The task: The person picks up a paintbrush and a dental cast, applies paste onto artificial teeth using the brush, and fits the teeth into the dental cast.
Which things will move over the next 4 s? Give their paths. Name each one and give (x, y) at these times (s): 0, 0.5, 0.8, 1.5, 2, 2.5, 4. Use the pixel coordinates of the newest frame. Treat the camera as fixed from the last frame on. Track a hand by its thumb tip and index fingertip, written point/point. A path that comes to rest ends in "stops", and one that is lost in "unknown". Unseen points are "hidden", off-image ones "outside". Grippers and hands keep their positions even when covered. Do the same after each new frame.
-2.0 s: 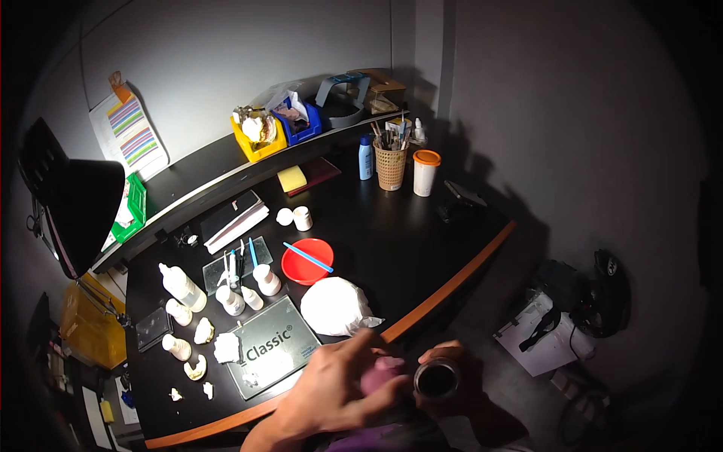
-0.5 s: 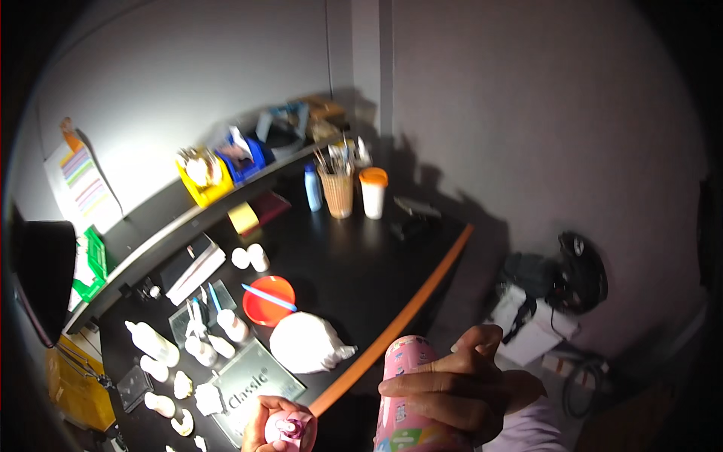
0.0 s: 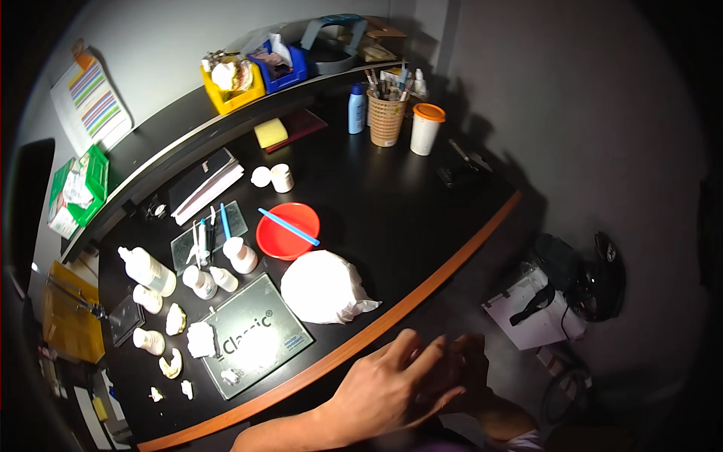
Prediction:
pink patterned flask: (468, 404) (490, 416) (500, 422) (441, 153) (439, 140) (415, 150) (415, 150)
pink flask cap: (377, 414) (468, 421) (469, 411) (467, 111) (463, 101) (448, 96) (448, 96)
left hand: (439, 401)/(444, 354) (474, 429)/(491, 405) (454, 446)/(467, 416) (210, 403)/(200, 401) (211, 399)/(205, 399) (206, 399)/(201, 399) (233, 411)/(224, 392)
right hand: (417, 397)/(436, 355) (443, 419)/(432, 377) (469, 412)/(448, 372) (440, 142)/(461, 122) (438, 129)/(467, 110) (443, 65)/(433, 42) (330, 189)/(303, 112)

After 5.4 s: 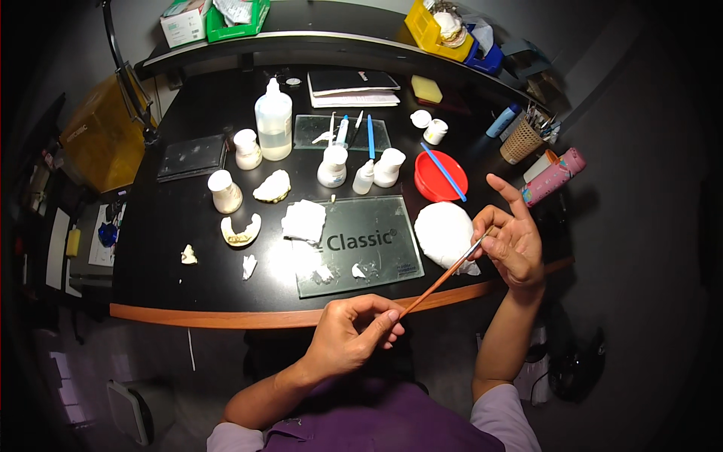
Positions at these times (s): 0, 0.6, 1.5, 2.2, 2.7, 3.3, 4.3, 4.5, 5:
orange-handled paintbrush: (445, 276) (439, 284) (469, 199) (489, 210) (495, 235) (473, 197) (495, 243) (498, 245) (481, 193)
left hand: (395, 313)/(401, 314) (394, 319)/(400, 320) (389, 332)/(395, 320) (252, 304)/(254, 301) (250, 309)/(253, 305) (257, 306)/(258, 303) stops
right hand: (485, 241)/(488, 174) (479, 248)/(490, 176) (467, 225)/(463, 216) (509, 208)/(505, 211) (520, 234)/(512, 233) (471, 187)/(469, 187) (518, 241)/(514, 254) (529, 242)/(521, 259) (491, 196)/(490, 199)

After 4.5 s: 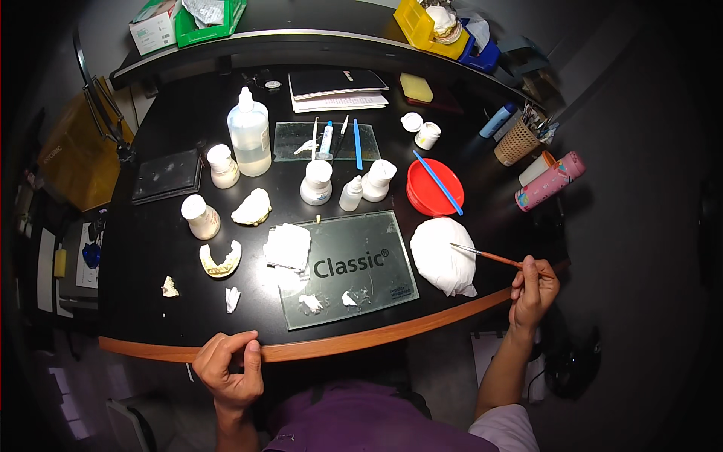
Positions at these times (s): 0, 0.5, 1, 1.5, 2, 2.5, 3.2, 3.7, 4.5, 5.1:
orange-handled paintbrush: (498, 259) (483, 206) (484, 249) (506, 269) (487, 261) (495, 270) (427, 234) (383, 201) (382, 220) (379, 225)
yellowish horseshoe-shaped dental cast: (220, 264) (220, 264) (220, 264) (220, 264) (220, 264) (220, 264) (220, 264) (220, 264) (229, 251) (337, 258)
left hand: (251, 338)/(252, 335) (253, 336)/(253, 333) (252, 337)/(255, 333) (253, 337)/(254, 333) (258, 342)/(258, 339) outside outside (166, 291)/(162, 279) (219, 279)/(219, 259) (285, 274)/(305, 236)
right hand: (531, 257)/(522, 273) (493, 210)/(492, 212) (501, 254)/(500, 249) (533, 271)/(523, 280) (514, 270)/(508, 265) (512, 288)/(517, 286) (447, 274)/(423, 251) (388, 267)/(377, 242) (369, 260)/(371, 250) (363, 260)/(380, 262)

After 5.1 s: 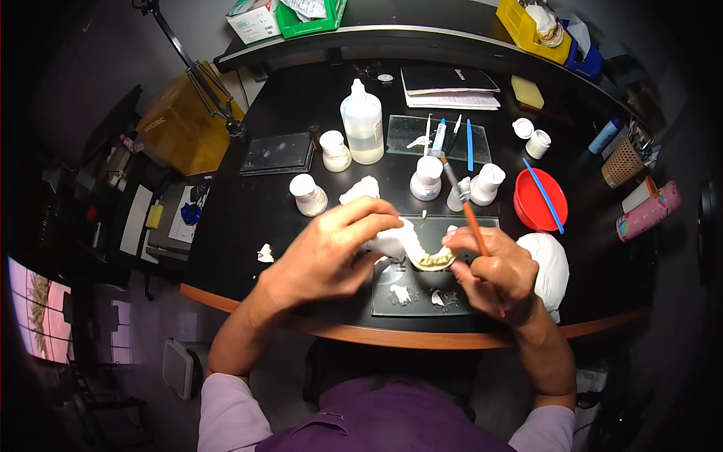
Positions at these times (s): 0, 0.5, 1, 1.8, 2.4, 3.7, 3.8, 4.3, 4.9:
orange-handled paintbrush: (474, 229) (503, 208) (515, 200) (467, 228) (461, 237) (444, 238) (444, 240) (447, 239) (464, 171)
yellowish horseshoe-shaped dental cast: (429, 255) (449, 234) (461, 219) (433, 256) (425, 261) (418, 248) (417, 250) (422, 250) (424, 251)
stack of white tissue squares: (387, 242) (388, 237) (434, 162) (425, 164) stops
tiny artificial tooth: hidden hidden hidden hidden hidden (396, 221) (386, 214) (384, 240) hidden
left hand: (377, 263)/(402, 229) (361, 243)/(377, 240) (408, 168)/(424, 161) (418, 260)/(420, 251) (407, 265)/(411, 258) (386, 222)/(384, 221) (377, 220)/(376, 218) (380, 240)/(379, 233) (379, 228)/(374, 223)
right hand: (454, 262)/(469, 266) (469, 247)/(498, 251) (477, 238)/(508, 241) (449, 261)/(465, 263) (442, 267)/(457, 266) (443, 270)/(455, 268) (444, 271)/(454, 269) (451, 275)/(458, 270) (453, 154)/(466, 142)

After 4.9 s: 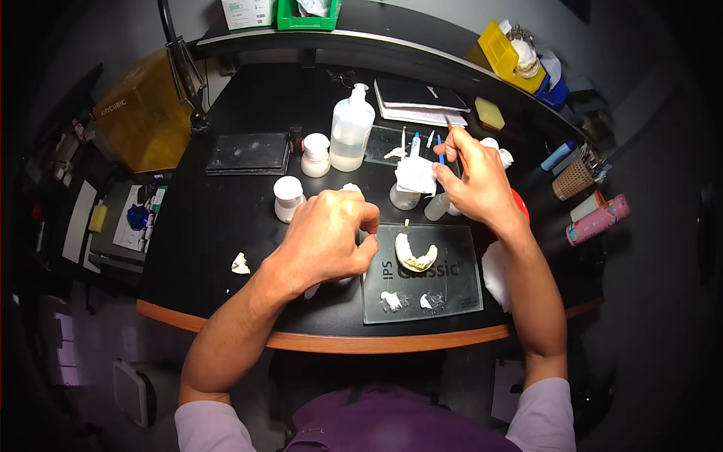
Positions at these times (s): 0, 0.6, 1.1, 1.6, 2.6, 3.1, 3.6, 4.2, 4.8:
orange-handled paintbrush: (452, 184) (465, 133) (478, 248) (564, 243) (497, 276) (507, 275) (515, 253) (505, 268) (509, 258)
single folded white tissue: hidden (433, 163) (428, 287) (473, 261) (466, 269) (462, 289) (476, 303) (463, 278) (463, 271)
right hand: (441, 167)/(455, 157) (452, 155)/(458, 152) (450, 275)/(466, 278) (523, 250)/(534, 258) (486, 295)/(492, 298) (488, 294)/(501, 303) (495, 271)/(510, 275) (481, 283)/(490, 287) (488, 268)/(502, 280)

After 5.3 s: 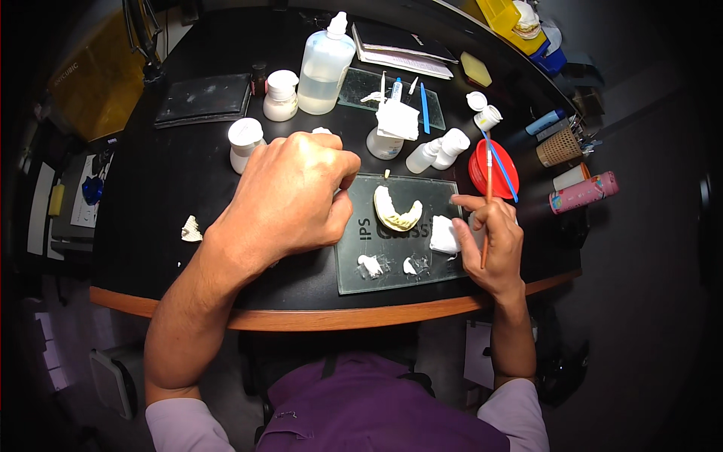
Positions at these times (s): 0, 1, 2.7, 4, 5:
orange-handled paintbrush: (488, 206) (416, 253) (427, 254) (434, 299) (437, 310)
single folded white tissue: (445, 234) (379, 271) (381, 270) (438, 221) (438, 221)
tiny artificial tooth: hidden hidden hidden (361, 215) (375, 204)
left hand: (332, 192)/(329, 185) (334, 187)/(329, 181) (334, 188)/(329, 182) (352, 213)/(348, 207) (370, 209)/(360, 203)
right hand: (459, 222)/(475, 229) (394, 281)/(391, 274) (398, 277)/(399, 274) (445, 318)/(430, 288) (432, 313)/(421, 298)

